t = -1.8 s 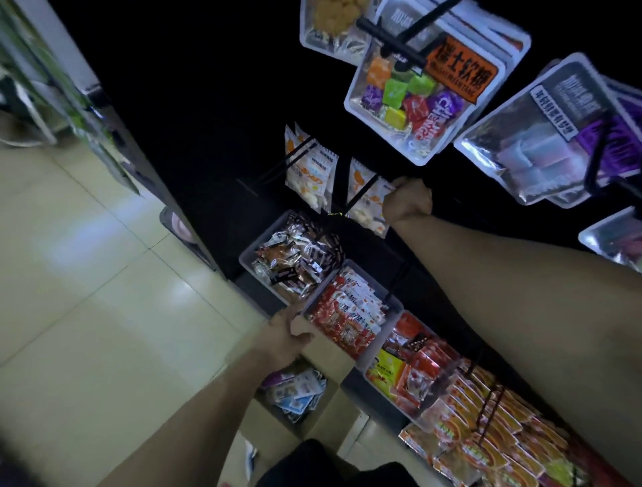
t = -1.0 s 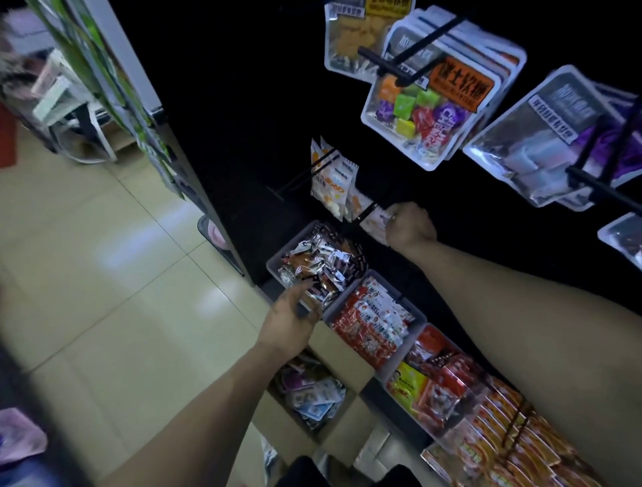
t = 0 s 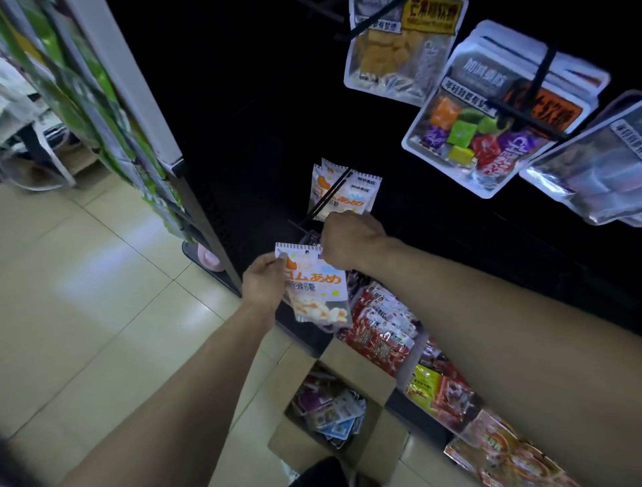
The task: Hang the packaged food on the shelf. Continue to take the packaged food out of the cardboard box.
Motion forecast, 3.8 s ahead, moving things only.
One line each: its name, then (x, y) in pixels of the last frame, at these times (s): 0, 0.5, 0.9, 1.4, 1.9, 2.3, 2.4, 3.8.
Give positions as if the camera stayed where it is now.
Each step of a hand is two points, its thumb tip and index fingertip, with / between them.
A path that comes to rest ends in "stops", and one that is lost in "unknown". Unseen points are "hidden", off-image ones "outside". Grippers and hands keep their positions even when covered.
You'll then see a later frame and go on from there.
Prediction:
white and orange candy packet: (314, 284) (314, 246) (306, 239) (311, 236) (338, 201) (340, 201) (340, 203) hidden
left hand: (283, 257)/(287, 258) (301, 237)/(285, 213) (298, 235)/(276, 207) (309, 241)/(284, 208) (338, 247)/(323, 207) (346, 246)/(337, 200) (344, 258)/(334, 213) (305, 441)/(304, 385)
right hand: (334, 248)/(338, 250) (332, 226)/(328, 228) (325, 219)/(322, 220) (331, 225)/(328, 225) (365, 197)/(361, 191) (369, 194)/(362, 176) (366, 194)/(359, 169) (326, 417)/(322, 395)

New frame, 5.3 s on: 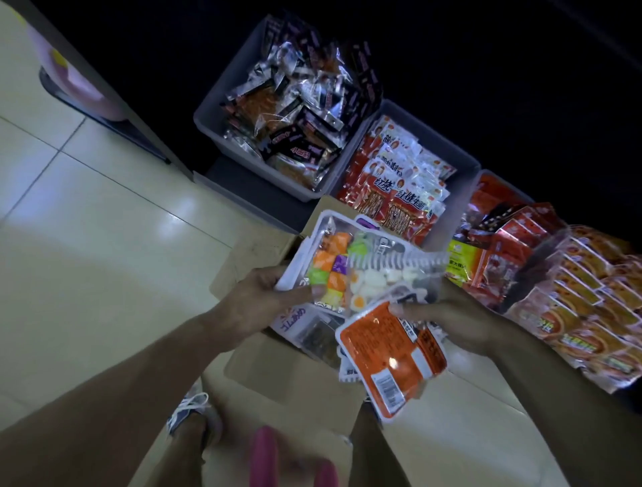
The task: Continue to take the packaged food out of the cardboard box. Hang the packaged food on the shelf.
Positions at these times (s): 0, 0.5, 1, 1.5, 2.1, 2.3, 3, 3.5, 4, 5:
bunch of assorted candy packets: (356, 286) (337, 290) (318, 294) (282, 302) (251, 290) (254, 291) (178, 275) hidden hidden hidden
orange Swiss candy packet: (391, 353) (352, 350) (323, 358) (290, 367) (266, 351) (267, 351) (200, 374) hidden hidden hidden
left hand: (322, 291)/(323, 285) (327, 289)/(324, 287) (328, 330)/(320, 302) (293, 338)/(280, 322) (267, 326)/(253, 309) (270, 329)/(253, 312) (186, 340)/(166, 317) unknown
right hand: (386, 311)/(379, 296) (350, 310)/(350, 296) (310, 309)/(334, 271) (354, 261)/(339, 285) (338, 305)/(348, 315) (332, 301)/(354, 316) (395, 377)/(400, 368) unknown

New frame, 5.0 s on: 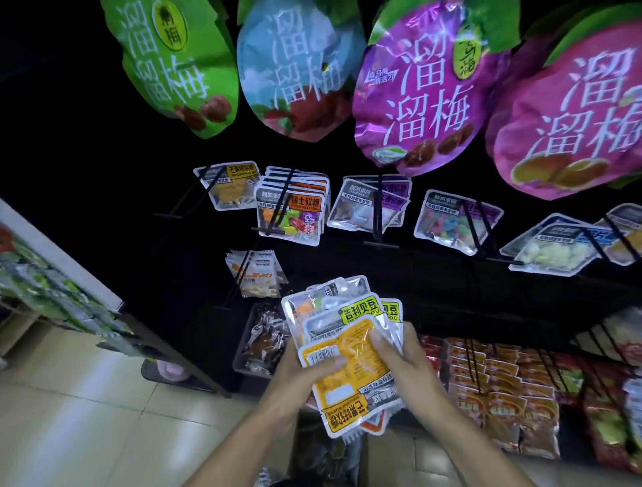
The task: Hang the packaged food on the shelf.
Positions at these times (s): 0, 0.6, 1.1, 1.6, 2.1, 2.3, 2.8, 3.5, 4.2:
bunch of assorted candy packets: (323, 319) (296, 300) (287, 295) (290, 302) (286, 322) (283, 328) (261, 300) (236, 294) (215, 334)
yellow mango candy packet: (353, 376) (315, 353) (326, 347) (336, 327) (343, 308) (342, 287) (287, 325) (275, 337) (210, 278)
jelly bean packet with lime label: (346, 317) (319, 298) (321, 298) (300, 316) (301, 341) (305, 344) (283, 289) (252, 298) (238, 352)
jelly bean packet with lime label: (391, 313) (366, 295) (364, 294) (357, 289) (337, 284) (329, 281) (311, 276) (288, 275) hidden
orange Swiss candy packet: (374, 424) (336, 401) (288, 371) (316, 386) (313, 389) (307, 390) (287, 376) (270, 374) (246, 373)
left hand: (355, 365)/(333, 334) (317, 345)/(305, 315) (294, 305)/(300, 296) (311, 334)/(309, 320) (300, 348)/(297, 331) (298, 352)/(293, 335) (278, 332)/(283, 321) (248, 319)/(264, 313) (222, 338)/(225, 326)
right hand: (375, 331)/(374, 321) (323, 339)/(354, 316) (349, 318)/(338, 322) (362, 307)/(351, 310) (371, 293)/(359, 299) (368, 278)/(353, 283) (317, 346)/(300, 340) (299, 317)/(311, 320) (235, 264)/(232, 268)

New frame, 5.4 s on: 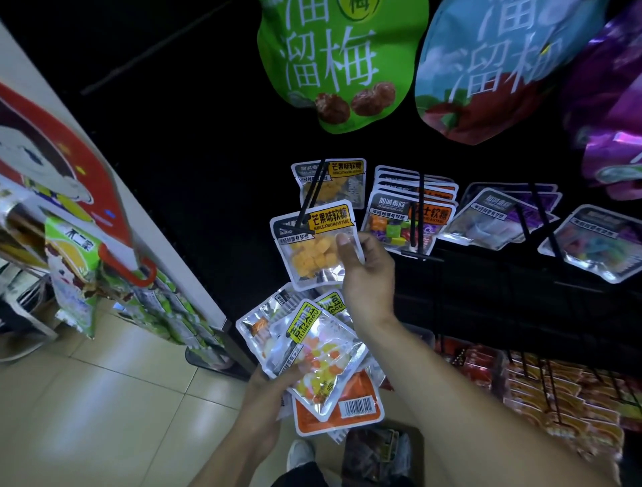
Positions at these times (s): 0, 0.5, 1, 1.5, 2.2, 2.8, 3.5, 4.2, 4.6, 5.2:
bunch of assorted candy packets: (301, 346) (295, 341) (315, 342) (339, 336) (413, 340) (482, 363) (564, 426) (451, 428) (438, 421) outside
yellow mango candy packet: (317, 245) (321, 194) (328, 190) stops
jelly bean packet with lime label: (318, 359) (315, 360) (336, 371) (377, 361) (511, 349) outside outside (612, 420) (606, 437) outside
jelly bean packet with lime label: (334, 305) (333, 306) (370, 322) (388, 333) (416, 349) (505, 369) (598, 427) (488, 449) (470, 437) outside
orange Swiss candy packet: (339, 406) (330, 407) (352, 422) (380, 422) (442, 430) (491, 444) outside outside outside outside
left hand: (318, 370)/(303, 347) (307, 372)/(300, 346) (333, 381)/(325, 349) (359, 364)/(351, 346) (439, 366)/(423, 349) (495, 383)/(477, 369) (613, 456)/(562, 424) (490, 483)/(455, 442) (475, 469)/(438, 427) outside/(641, 471)
right hand: (342, 238)/(337, 249) (340, 204)/(332, 214) (332, 352)/(371, 287) (396, 331)/(421, 354) (548, 346)/(545, 368) outside outside (612, 403)/(596, 383) (612, 419)/(589, 398) outside

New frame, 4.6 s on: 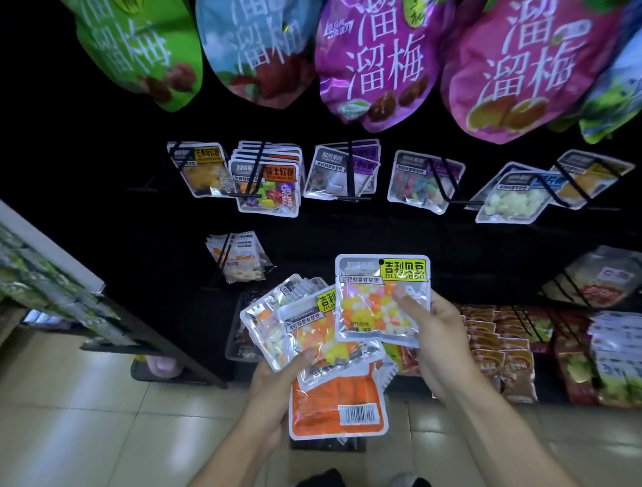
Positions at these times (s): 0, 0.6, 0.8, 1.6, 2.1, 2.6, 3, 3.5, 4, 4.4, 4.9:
bunch of assorted candy packets: (298, 333) (447, 324) (522, 320) (581, 284) (577, 279) (597, 296) (629, 318) (607, 311) (563, 303) (563, 296) (588, 300)
jelly bean packet with lime label: (382, 299) (573, 291) outside outside outside outside outside outside stops
jelly bean packet with lime label: (324, 339) (474, 327) (547, 321) (605, 289) (596, 282) (610, 294) (634, 312) (639, 305) outside outside outside
orange Swiss candy packet: (338, 405) (494, 395) (578, 387) (624, 342) (621, 334) outside outside outside (606, 344) (603, 340) (628, 347)
left hand: (318, 356)/(307, 342) (476, 347)/(454, 338) (562, 336)/(522, 335) (616, 302)/(576, 300) (613, 295)/(569, 290) (636, 312)/(590, 305) outside/(624, 322) outside/(598, 315) (595, 320)/(558, 315) (595, 312)/(552, 308) (619, 321)/(579, 314)
right hand: (396, 290)/(387, 283) (572, 289)/(564, 279) outside outside outside outside outside outside outside outside outside

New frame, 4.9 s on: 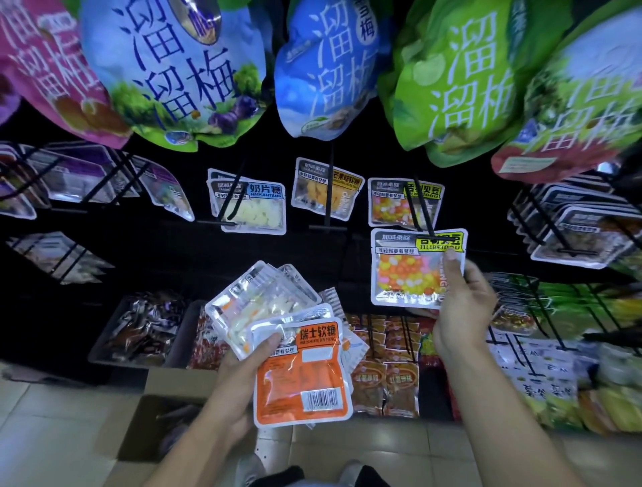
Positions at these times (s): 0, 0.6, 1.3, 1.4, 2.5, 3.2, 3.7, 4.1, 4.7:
bunch of assorted candy packets: (276, 319) (277, 323) (284, 315) (285, 313) (260, 298) (252, 299) (242, 299) (253, 302) (289, 329)
jelly bean packet with lime label: (417, 268) (411, 274) (424, 269) (421, 267) (401, 201) stops
orange Swiss candy packet: (300, 372) (303, 376) (312, 366) (314, 363) (297, 351) (325, 319) (285, 332) (297, 350) (398, 276)
left hand: (281, 344)/(281, 333) (283, 348)/(280, 333) (293, 339)/(292, 328) (294, 338)/(293, 326) (273, 321)/(267, 309) (255, 304)/(256, 298) (256, 312)/(256, 306) (266, 318)/(273, 315) (284, 326)/(283, 320)
right hand: (450, 251)/(439, 266) (441, 258)/(432, 270) (456, 252)/(446, 265) (453, 250)/(443, 261) (314, 309)/(336, 289) (326, 318)/(331, 310) (271, 372)/(264, 325) (293, 355)/(322, 287) (409, 278)/(413, 261)

